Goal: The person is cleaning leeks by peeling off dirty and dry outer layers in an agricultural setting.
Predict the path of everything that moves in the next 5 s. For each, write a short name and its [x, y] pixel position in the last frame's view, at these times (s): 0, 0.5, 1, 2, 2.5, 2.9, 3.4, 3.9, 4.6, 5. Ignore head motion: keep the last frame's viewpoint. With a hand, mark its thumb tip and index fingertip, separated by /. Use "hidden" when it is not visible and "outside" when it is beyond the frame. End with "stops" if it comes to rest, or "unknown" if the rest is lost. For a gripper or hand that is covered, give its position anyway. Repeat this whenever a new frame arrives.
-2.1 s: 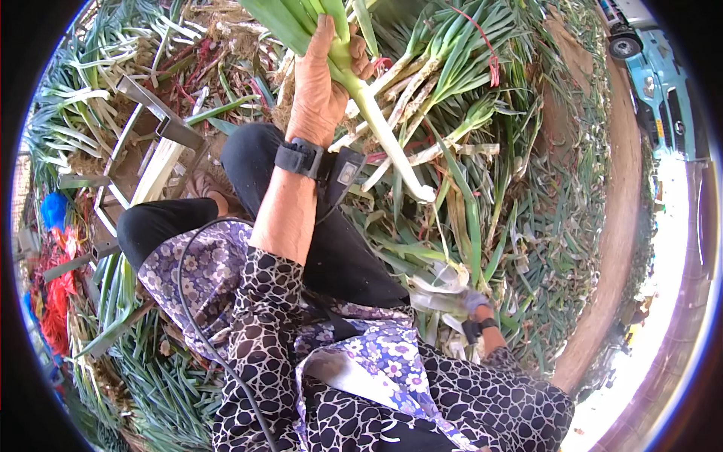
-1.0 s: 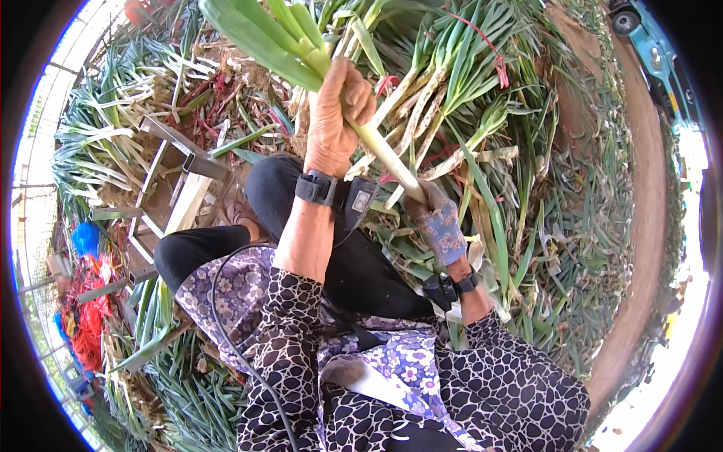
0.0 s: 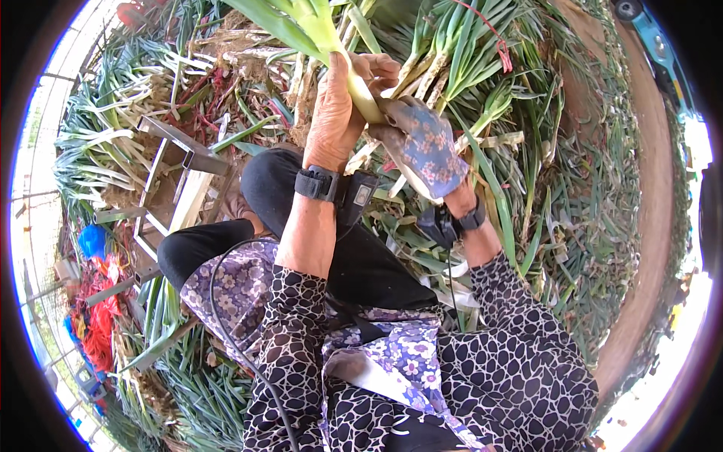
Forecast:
large leek with straight white stalk: [357, 88] [352, 111] [349, 125] [332, 112] [330, 104] [311, 103] [307, 88] [182, 82] [340, 86] [95, 33]
left hand: [329, 53]/[365, 71] [322, 49]/[336, 81] [303, 43]/[321, 81] [282, 45]/[305, 81] [266, 53]/[290, 76] [246, 56]/[271, 78] [300, 58]/[321, 78] [201, 59]/[221, 79] [374, 131]/[379, 132] [146, 83]/[154, 79]
right hand: [380, 137]/[386, 111] [445, 238]/[449, 234] [480, 274]/[486, 265] [443, 206]/[441, 185] [454, 220]/[470, 192] [500, 217]/[502, 207] [450, 197]/[453, 174] [448, 217]/[449, 207] [418, 202]/[423, 189] [239, 53]/[227, 32]

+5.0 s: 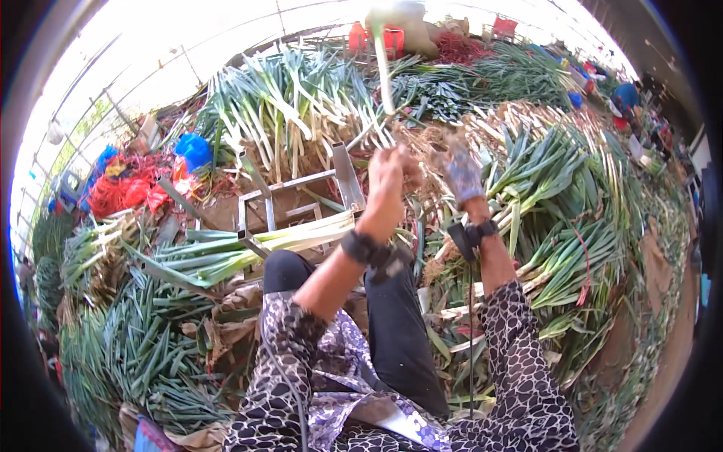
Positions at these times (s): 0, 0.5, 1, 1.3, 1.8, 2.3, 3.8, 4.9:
thick leek with curved stalk: [548, 330] [548, 330] [556, 329] [583, 327] [606, 311] [552, 269] [495, 273] [492, 275]
left hand: [399, 152]/[401, 153] [495, 247]/[500, 253] [483, 243]/[485, 252] [493, 255]/[493, 264] [533, 294]/[534, 301] [515, 269]/[508, 263] [497, 225]/[508, 234] [486, 226]/[497, 239]
right hand: [447, 189]/[450, 168] [498, 367]/[506, 354] [501, 336]/[500, 345] [511, 363]/[516, 361] [499, 385]/[518, 375] [483, 327]/[501, 317] [493, 321]/[506, 307] [490, 304]/[500, 289]

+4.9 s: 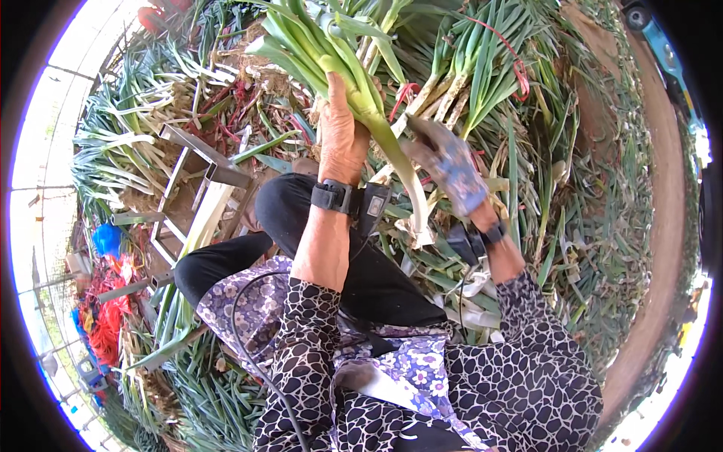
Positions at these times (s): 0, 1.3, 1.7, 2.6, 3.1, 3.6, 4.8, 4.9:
thick leek with curved stalk: [376, 122] [382, 108] [386, 110] [384, 118] [395, 99] [412, 101] [351, 93] [349, 91]
left hand: [325, 73]/[361, 75] [368, 74]/[368, 68] [369, 70]/[391, 71] [330, 71]/[379, 67] [385, 90]/[392, 81] [394, 98]/[405, 76] [378, 84]/[374, 82] [371, 82]/[372, 78]
right hand: [408, 154]/[414, 126] [399, 134]/[399, 117] [392, 120]/[401, 101] [428, 184]/[421, 174] [414, 165]/[430, 146] [419, 162]/[427, 149] [391, 173]/[407, 147] [394, 169]/[410, 137]

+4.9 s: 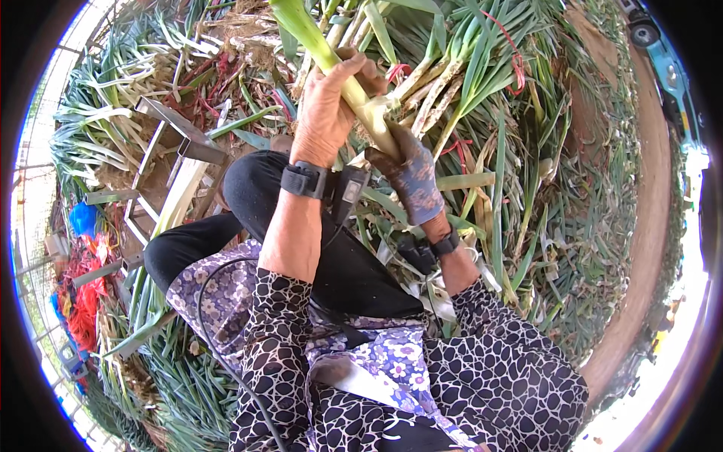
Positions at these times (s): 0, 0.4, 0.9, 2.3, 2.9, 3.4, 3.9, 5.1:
thick leek with curved stalk: [333, 66] [351, 85] [368, 109] [326, 106] [303, 98] [347, 103] [317, 87] [289, 87]
left hand: [359, 57]/[360, 53] [358, 53]/[372, 44] [368, 52]/[381, 70] [276, 45]/[295, 54] [263, 49]/[279, 64] [314, 47]/[319, 63] [265, 49]/[291, 56] [265, 56]/[296, 78]
right hand: [375, 151]/[395, 119] [389, 143]/[372, 125] [433, 267]/[426, 263] [478, 282]/[470, 269] [440, 201]/[459, 163] [437, 269]/[436, 252] [480, 253]/[503, 221] [373, 131]/[363, 118]

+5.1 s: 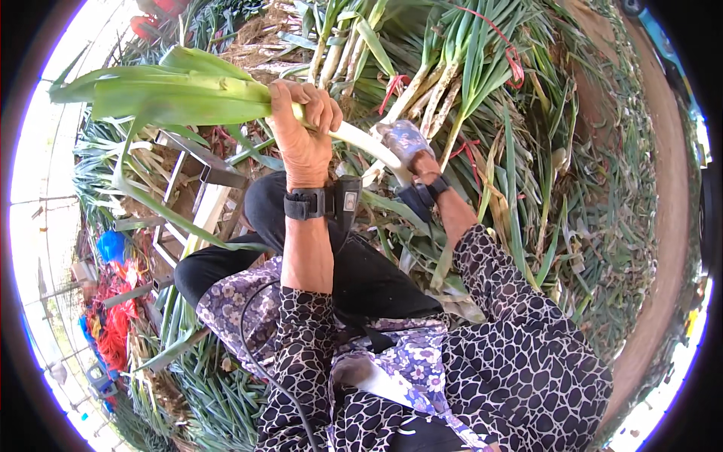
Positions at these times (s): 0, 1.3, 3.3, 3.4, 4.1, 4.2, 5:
thick leek with curved stalk: [296, 111] [219, 136] hidden hidden hidden hidden hidden
slender leek with fanned leaves: [461, 116] [461, 116] [516, 145] [522, 155] [381, 101] [385, 104] [390, 111]
left hand: [270, 85]/[301, 101] [117, 121]/[160, 141] [268, 396]/[265, 399] [211, 368]/[197, 365] [396, 87]/[402, 87] [398, 115]/[402, 99] [401, 143]/[390, 160]
right hand: [388, 142]/[377, 131] [454, 171]/[462, 159] [527, 191]/[515, 192] [532, 203]/[517, 203] [426, 155]/[427, 147] [424, 158]/[424, 146] [427, 152]/[415, 160]

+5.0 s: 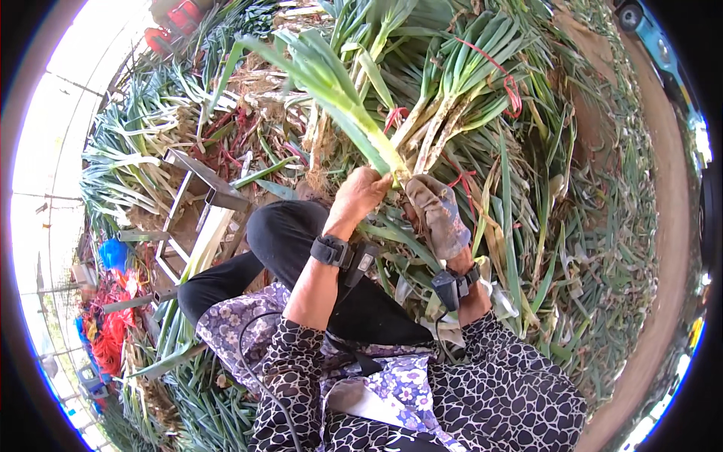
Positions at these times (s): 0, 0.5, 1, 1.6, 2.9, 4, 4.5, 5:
slender leek with fanned leaves: [382, 145] [367, 135] [339, 155] [351, 159] [345, 124] [324, 140] [321, 143] [333, 132]
left hand: [391, 175]/[382, 192] [353, 127]/[379, 147] [309, 120]/[336, 127] [328, 125]/[357, 143] [336, 132]/[370, 145] [315, 116]/[333, 137] [281, 121]/[334, 114] [310, 123]/[344, 122]
right hand: [414, 184]/[403, 192] [398, 198]/[397, 194] [380, 203]/[394, 173] [393, 148]/[387, 141] [389, 193]/[385, 192] [380, 183]/[383, 143] [463, 269]/[462, 260] [361, 180]/[363, 163]

